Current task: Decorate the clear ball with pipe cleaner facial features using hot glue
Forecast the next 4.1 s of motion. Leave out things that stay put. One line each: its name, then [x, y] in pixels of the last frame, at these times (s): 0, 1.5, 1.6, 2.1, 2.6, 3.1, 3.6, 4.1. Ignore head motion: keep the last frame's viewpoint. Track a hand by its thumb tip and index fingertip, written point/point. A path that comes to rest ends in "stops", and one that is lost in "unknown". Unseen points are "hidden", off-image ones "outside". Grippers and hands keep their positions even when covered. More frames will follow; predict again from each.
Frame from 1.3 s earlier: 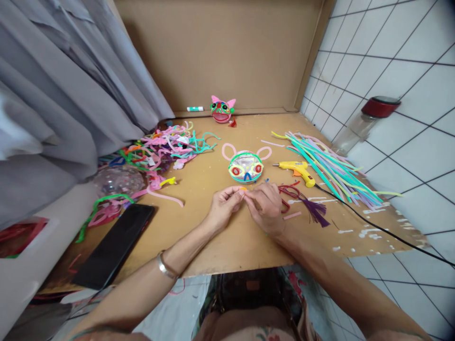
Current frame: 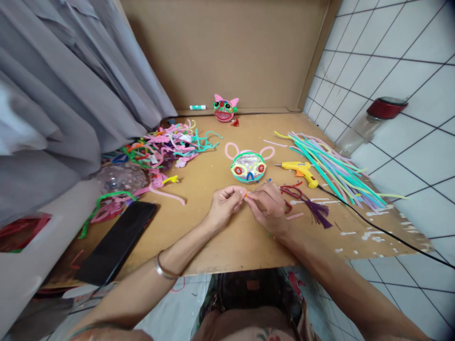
right hand: [248, 197]/[247, 201] [279, 189]/[277, 189] [283, 193]/[281, 192] [239, 187]/[243, 185] stops

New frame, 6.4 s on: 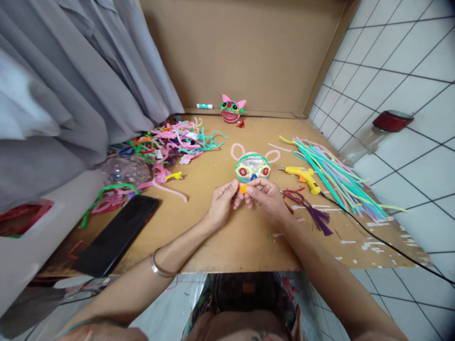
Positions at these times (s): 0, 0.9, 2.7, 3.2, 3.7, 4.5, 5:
small orange pipe cleaner piece: [243, 189] [247, 184] [258, 171] [255, 170] stops
left hand: [238, 181]/[244, 199] [248, 188]/[249, 187] [239, 156]/[238, 159] [249, 164]/[242, 157] [250, 166]/[244, 159] [255, 171]/[244, 159] [254, 171]/[238, 162]
right hand: [245, 189]/[247, 188] [250, 185]/[249, 184] [262, 169]/[262, 171] [259, 169]/[259, 172] [258, 169]/[259, 171] [286, 162]/[282, 165] [307, 164]/[303, 163]

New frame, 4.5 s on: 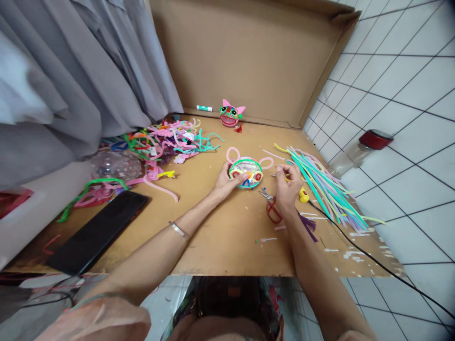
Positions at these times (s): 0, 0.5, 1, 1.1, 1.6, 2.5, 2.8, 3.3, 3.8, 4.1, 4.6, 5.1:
small orange pipe cleaner piece: [249, 175] [247, 175] [244, 173] [243, 171] [253, 205] [262, 206] [255, 187] [252, 182] stops
yellow hot glue gun: [301, 192] [301, 192] [301, 192] [301, 192] [294, 180] [297, 179] [305, 167] [296, 163] [288, 167] stops
left hand: [247, 176]/[238, 163] [246, 176]/[231, 165] [242, 173]/[230, 170] [241, 173]/[230, 171] [242, 171]/[234, 168] [267, 209]/[262, 211] [261, 188]/[256, 191] [254, 185]/[254, 183] [253, 191]/[255, 184] [255, 189]/[259, 186] [255, 186]/[260, 188] [254, 191]/[260, 181]
right hand: [277, 169]/[273, 171] [296, 173]/[293, 171] [311, 173]/[307, 171] [312, 175]/[308, 172] [288, 183]/[300, 184] [291, 181]/[301, 180] [298, 173]/[304, 176] [289, 172]/[297, 171] [283, 177]/[292, 175] stops

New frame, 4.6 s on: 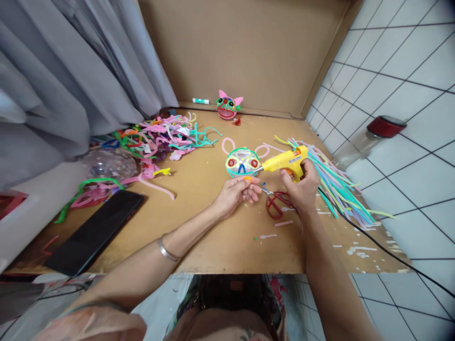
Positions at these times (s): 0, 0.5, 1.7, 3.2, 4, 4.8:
left hand: [253, 182]/[260, 183] [253, 187]/[259, 176] [255, 181]/[252, 175] [254, 185]/[258, 171] [258, 187]/[258, 176] [246, 187]/[244, 181]

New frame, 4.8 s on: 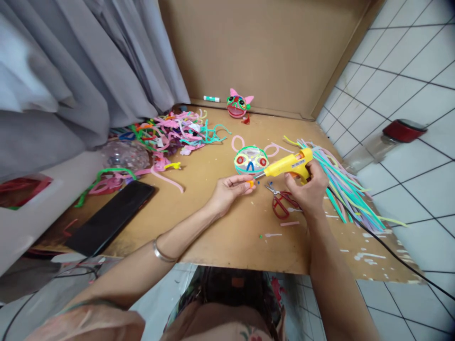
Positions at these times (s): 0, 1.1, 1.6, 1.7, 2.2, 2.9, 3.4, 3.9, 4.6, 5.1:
small orange pipe cleaner piece: [252, 184] [250, 180] [250, 177] [250, 178] [251, 177] [250, 177] [249, 174] stops

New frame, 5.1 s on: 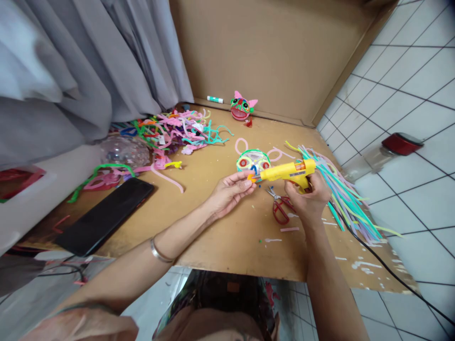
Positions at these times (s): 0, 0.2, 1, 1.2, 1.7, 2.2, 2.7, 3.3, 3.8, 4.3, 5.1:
yellow hot glue gun: [291, 170] [291, 170] [292, 171] [290, 171] [293, 170] [291, 171] [291, 171] [293, 171] [293, 171] [309, 172] [301, 188]
right hand: [290, 181]/[295, 178] [290, 181]/[295, 178] [291, 182]/[295, 178] [290, 182]/[294, 179] [292, 181]/[295, 176] [291, 181]/[295, 181] [292, 181]/[295, 181] [292, 181]/[294, 177] [291, 181]/[294, 179] [304, 179]/[311, 182] [259, 185]/[255, 183]

